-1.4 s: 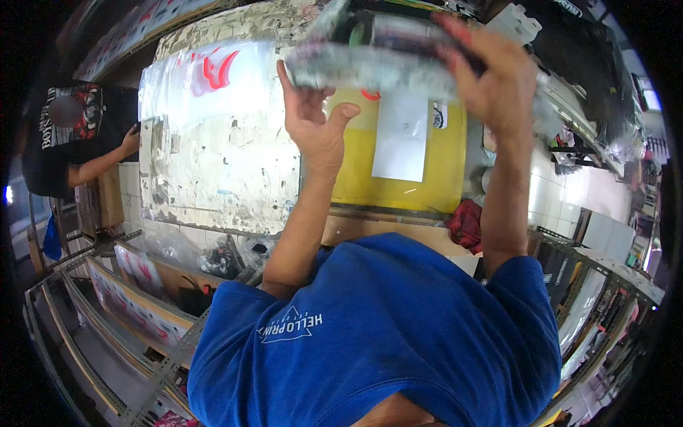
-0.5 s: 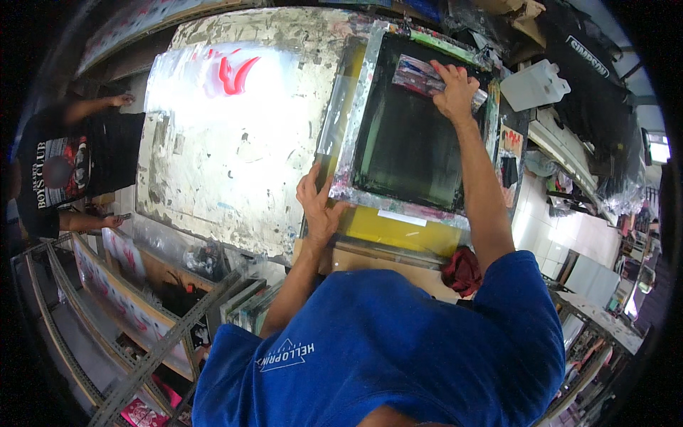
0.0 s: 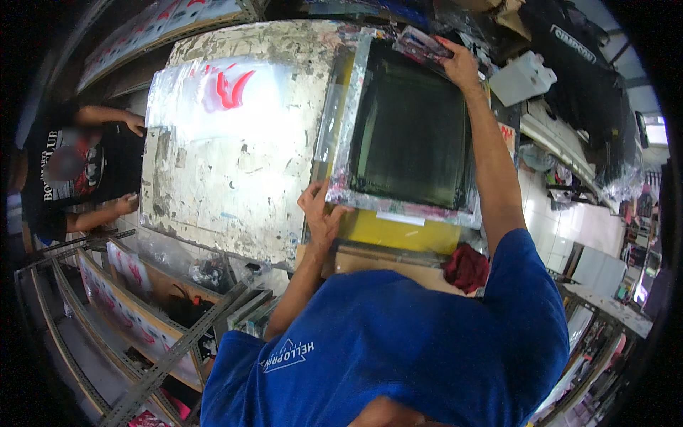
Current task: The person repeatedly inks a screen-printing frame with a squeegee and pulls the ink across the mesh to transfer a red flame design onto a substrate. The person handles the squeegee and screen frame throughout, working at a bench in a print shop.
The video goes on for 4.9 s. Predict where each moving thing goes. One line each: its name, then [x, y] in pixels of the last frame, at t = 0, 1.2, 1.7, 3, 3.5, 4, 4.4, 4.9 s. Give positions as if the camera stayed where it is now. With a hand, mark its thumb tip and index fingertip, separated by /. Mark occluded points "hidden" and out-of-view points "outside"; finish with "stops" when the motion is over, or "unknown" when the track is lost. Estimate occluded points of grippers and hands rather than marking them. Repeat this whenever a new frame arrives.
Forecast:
ink-stained screen-printing frame: [411, 128] hidden [474, 49] [474, 31] [482, 40] [490, 40] [489, 51] [427, 115]
ink-stained squeegee: [432, 49] hidden hidden hidden hidden hidden hidden [430, 124]
clear sheet with red flame: hidden [397, 150] [282, 130] [95, 125] [95, 125] hidden hidden hidden
clear sheet with red flame: hidden hidden hidden [304, 122] [372, 130] [376, 126] [376, 128] hidden
left hand: [351, 208]/[327, 181] [344, 141]/[340, 142] [224, 159]/[225, 158] [344, 146]/[341, 136] [392, 167]/[389, 140] [396, 159]/[393, 132] [398, 159]/[394, 131] [366, 154]/[314, 112]
right hand: [435, 58]/[435, 39] [495, 8]/outside outside outside outside outside outside [451, 139]/[449, 110]

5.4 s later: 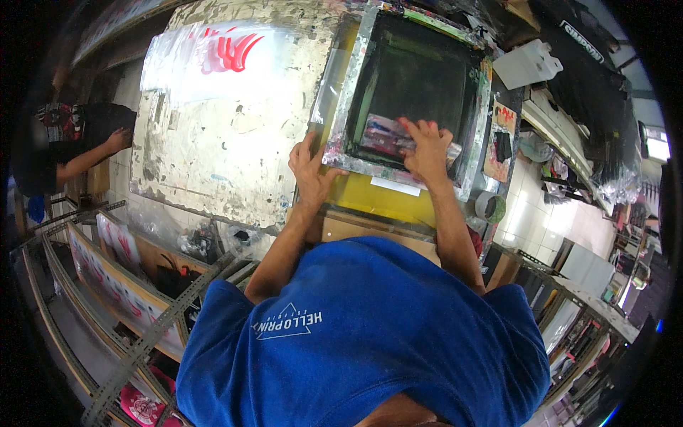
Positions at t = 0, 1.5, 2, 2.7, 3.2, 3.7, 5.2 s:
ink-stained screen-printing frame: [414, 98] [444, 60] [504, 34] [492, 25] [464, 10] [460, 3] [466, 26]
ink-stained squeegee: [406, 139] [472, 51] hidden hidden outside outside hidden
clear sheet with red flame: hidden [392, 114] [382, 100] [372, 83] [234, 127] [120, 58] hidden
clear sheet with red flame: hidden hidden hidden hidden hidden [261, 71] [384, 100]
left hand: [345, 171]/[325, 144] [338, 75]/[294, 44] [337, 119]/[329, 113] [300, 93]/[297, 94] [186, 132]/[173, 132] [297, 90]/[296, 89] [400, 111]/[384, 71]
right hand: [405, 151]/[401, 120] [485, 71]/[488, 34] outside outside outside outside [503, 9]/outside

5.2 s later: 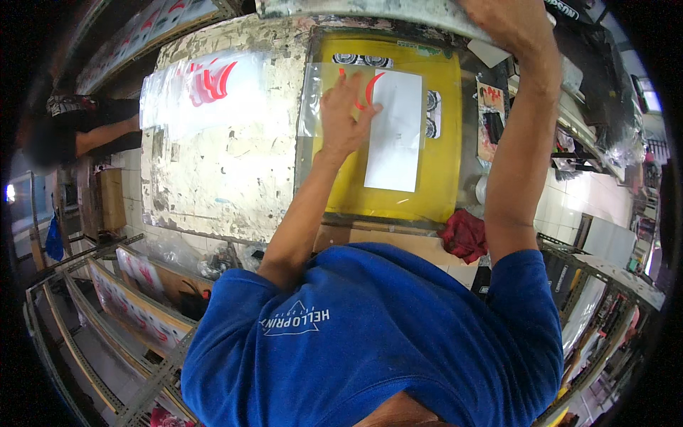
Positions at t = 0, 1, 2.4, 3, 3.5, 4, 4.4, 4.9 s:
ink-stained screen-printing frame: [411, 11] [395, 100] [460, 37] [448, 23] [436, 10] outside outside [431, 0]
clear sheet with red flame: [363, 102] hidden [366, 103] [367, 96] [264, 112] [164, 169] stops
clear sheet with red flame: hidden hidden hidden hidden hidden [220, 92] [270, 101] [357, 104]
left hand: [381, 111]/[358, 75] [342, 182]/[319, 155] [306, 100]/[281, 91] [327, 115]/[324, 117] [218, 149]/[219, 151] [260, 105]/[253, 100] [307, 119]/[303, 111] [387, 136]/[387, 111]
right hand: outside [403, 86]/[397, 58] outside unknown

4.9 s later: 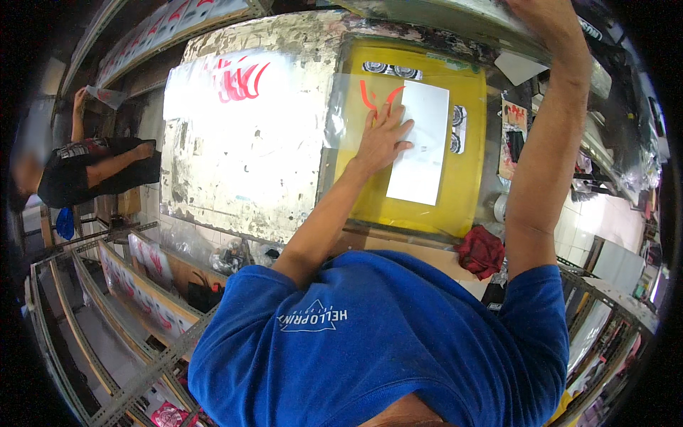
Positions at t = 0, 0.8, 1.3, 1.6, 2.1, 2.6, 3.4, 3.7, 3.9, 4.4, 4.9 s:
ink-stained screen-printing frame: [464, 18] [473, 27] [425, 91] [421, 112] [417, 112] [411, 112] [432, 64] [447, 17] [456, 19] [478, 23] [447, 10]
ink-stained squeegee: hidden hidden [424, 93] [419, 155] [428, 81] [427, 33] [449, 46] [460, 29] [466, 19] outside outside
clear sheet with red flame: [382, 113] [387, 112] hidden hidden hidden hidden [391, 120] [389, 115] [390, 114] [390, 103] [273, 127]
left hand: [410, 147]/[411, 122] [420, 142]/[419, 118] [378, 140]/[320, 99] [367, 185]/[343, 154] [365, 190]/[343, 162] [366, 190]/[340, 163] [342, 102]/[313, 81] [353, 140]/[335, 127] [357, 133]/[339, 123] [335, 118]/[333, 122] [215, 148]/[201, 155]
right hand: outside outside [449, 106]/[443, 72] [417, 160]/[413, 131] [427, 90]/[421, 61] [433, 39]/[426, 21] [467, 69]/[459, 24] outside outside outside outside

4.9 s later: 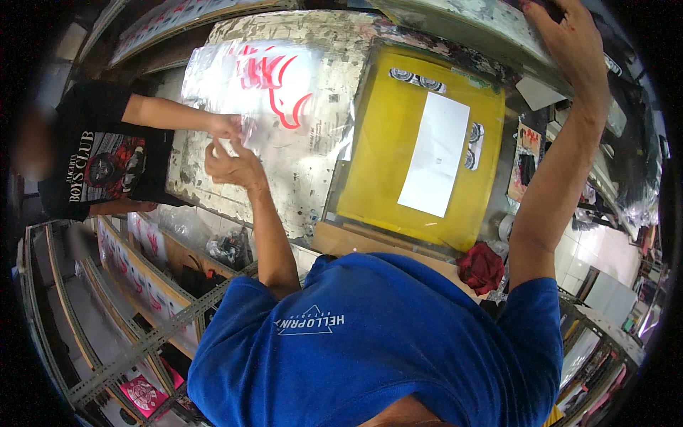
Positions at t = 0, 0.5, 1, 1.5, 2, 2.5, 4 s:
ink-stained screen-printing frame: [486, 32] [482, 21] [492, 33] [488, 32] [477, 37] [443, 120] [451, 114]
ink-stained squeegee: [534, 6] outside hidden hidden hidden [440, 165] [460, 139]
clear sheet with red flame: [293, 120] [173, 122] [173, 122] [173, 122] hidden hidden hidden
clear sheet with red flame: hidden [278, 84] [396, 128] [408, 120] [409, 118] hidden hidden
left hand: [233, 133]/[217, 137] [315, 109]/[312, 103] [411, 158]/[411, 133] [428, 148]/[429, 121] [435, 133]/[424, 94] [376, 184]/[357, 155] [365, 163]/[348, 142]
right hand: [531, 7]/outside [530, 7]/outside [528, 1]/outside [526, 6]/outside [520, 18]/outside [434, 166]/[435, 138] [471, 144]/[467, 108]

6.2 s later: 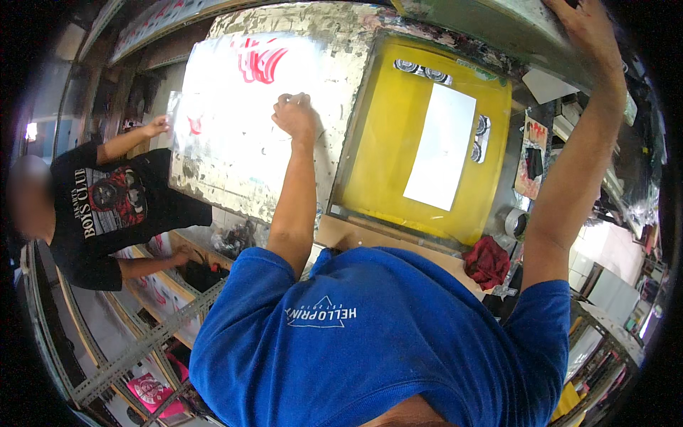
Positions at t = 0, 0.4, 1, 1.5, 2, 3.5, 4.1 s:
ink-stained screen-printing frame: [502, 30] [509, 39] [515, 42] [514, 44] [478, 42] [442, 115] [467, 78]
ink-stained squeegee: hidden hidden hidden hidden hidden [466, 43] [496, 69]
clear sheet with red flame: [272, 77] [354, 109] [416, 110] [417, 112] [426, 124] stops
left hand: [305, 100]/[302, 96] [384, 134]/[378, 115] [433, 146]/[435, 120] [439, 147]/[437, 119] [445, 125]/[413, 74] [380, 186]/[360, 157] [383, 97]/[330, 59]
right hand: outside outside outside outside [533, 21]/[527, 2] [471, 49]/[469, 30] [511, 93]/[509, 52]

